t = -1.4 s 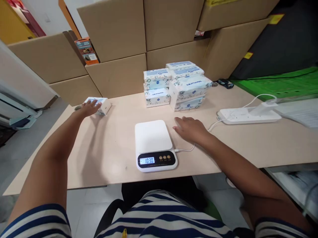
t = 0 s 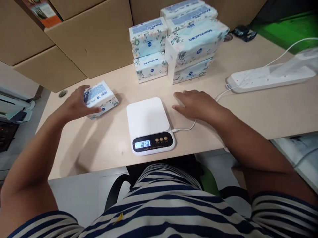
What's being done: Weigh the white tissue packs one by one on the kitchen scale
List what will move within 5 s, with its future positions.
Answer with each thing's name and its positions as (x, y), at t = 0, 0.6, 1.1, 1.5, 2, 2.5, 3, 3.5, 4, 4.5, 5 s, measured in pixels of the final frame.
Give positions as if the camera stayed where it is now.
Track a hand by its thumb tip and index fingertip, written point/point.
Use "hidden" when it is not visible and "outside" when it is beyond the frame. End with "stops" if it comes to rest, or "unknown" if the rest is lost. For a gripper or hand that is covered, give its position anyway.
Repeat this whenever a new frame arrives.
white floral tissue pack: (101, 100) (146, 112) (150, 109) (150, 109) (150, 109) (142, 114) (133, 67) (143, 49) (145, 50) (148, 56) (148, 56)
left hand: (101, 109)/(87, 86) (129, 105)/(120, 82) (121, 113)/(116, 105) (120, 113)/(113, 103) (120, 113)/(117, 106) stops
right hand: (174, 107)/(176, 98) (173, 102)/(174, 91) (174, 97)/(173, 80) (180, 101)/(168, 78) (185, 113)/(164, 88) (142, 133)/(122, 99) (133, 88)/(107, 45) (138, 72)/(138, 49) (149, 65)/(139, 45) (158, 91)/(153, 82) (187, 93)/(180, 87)

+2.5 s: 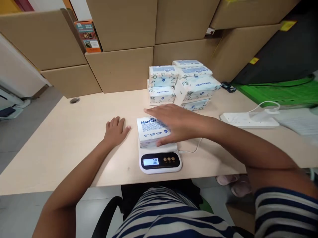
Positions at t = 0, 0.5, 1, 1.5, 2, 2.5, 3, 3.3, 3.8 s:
white floral tissue pack: (155, 130) (153, 91) (159, 79) (161, 80) (164, 85) stops
left hand: (128, 126)/(124, 120) (128, 126)/(124, 120) (128, 127)/(125, 121) (128, 127)/(125, 121) (128, 127)/(125, 121) (129, 127)/(125, 121) (135, 126)/(131, 119) (135, 127)/(130, 119) (129, 129)/(127, 121)
right hand: (157, 148)/(143, 114) (151, 107)/(137, 72) (153, 95)/(155, 78) (163, 91)/(156, 75) (171, 114)/(167, 106) (196, 119)/(191, 114) (200, 120)/(200, 109) (201, 119)/(199, 109) (205, 108)/(207, 102)

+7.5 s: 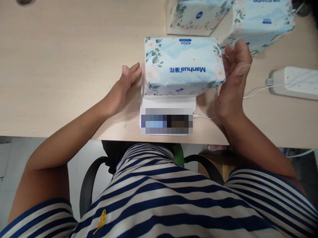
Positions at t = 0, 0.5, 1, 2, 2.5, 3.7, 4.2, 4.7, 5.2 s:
white floral tissue pack: (183, 66) (184, 66) (184, 66) (102, 53) (37, 31) outside outside outside outside
right hand: (236, 76)/(233, 43) (239, 74)/(227, 46) (239, 74)/(227, 46) (233, 73)/(233, 40) (233, 72)/(234, 40) (232, 86)/outside (219, 80)/(278, 39) (223, 78)/(279, 36) (242, 76)/outside

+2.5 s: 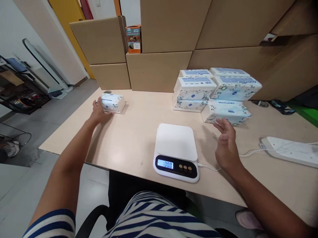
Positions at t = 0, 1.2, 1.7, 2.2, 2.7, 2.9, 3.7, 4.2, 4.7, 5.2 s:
white floral tissue pack: (195, 88) (195, 88) (195, 88) (195, 88) (195, 88) (194, 83) (199, 114) (184, 129) stops
white floral tissue pack: (112, 103) (117, 91) (118, 89) stops
left hand: (115, 113)/(98, 98) (113, 102)/(108, 90) (119, 95)/(109, 86) (116, 91)/(108, 82) (176, 88)/(174, 64) (183, 89)/(177, 66) (177, 113)/(173, 97) (162, 144)/(160, 109) (148, 126)/(153, 111) (149, 126)/(155, 112)
right hand: (221, 135)/(219, 117) (220, 144)/(257, 130) (212, 138)/(233, 124) (214, 138)/(231, 123) (221, 138)/(253, 124) (218, 139)/(256, 123) (213, 133)/(212, 113) (223, 147)/(217, 115) (238, 140)/(229, 114) (236, 139)/(224, 114)

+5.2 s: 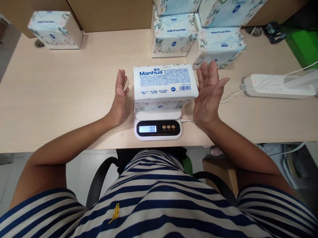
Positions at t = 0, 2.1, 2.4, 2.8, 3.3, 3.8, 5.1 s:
white floral tissue pack: (164, 86) (163, 91) (164, 105) hidden outside (33, 24) outside
right hand: (219, 85)/(209, 54) (172, 120)/(188, 67) (168, 122)/(218, 68) unknown

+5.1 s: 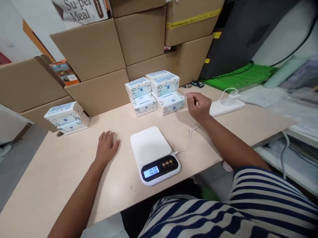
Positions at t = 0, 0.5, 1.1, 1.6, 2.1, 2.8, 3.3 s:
white floral tissue pack: (171, 103) (171, 103) (169, 102) (165, 106) (169, 107) (153, 125) (157, 124)
left hand: (116, 139)/(114, 134) (115, 138)/(112, 133) (116, 136)/(111, 128) (117, 137)/(112, 128) (120, 140)/(114, 131) (136, 154)/(127, 136) (165, 153)/(140, 116)
right hand: (187, 93)/(183, 95) (168, 114)/(170, 99) (172, 102)/(177, 94) (166, 114)/(172, 92) (172, 111)/(182, 94) (162, 120)/(155, 114) (159, 143)/(156, 131)

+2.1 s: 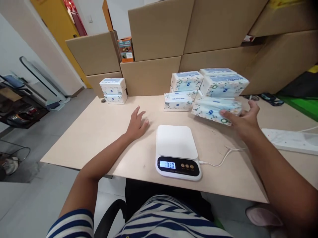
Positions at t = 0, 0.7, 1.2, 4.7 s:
white floral tissue pack: (217, 110) (193, 121) (204, 119) (180, 135)
left hand: (149, 121)/(146, 112) (161, 140)/(159, 120) (194, 151)/(186, 105) (151, 123)/(164, 126)
right hand: (218, 116)/(245, 101) (206, 119)/(198, 111) (193, 139)/(192, 127) (190, 154)/(207, 131)

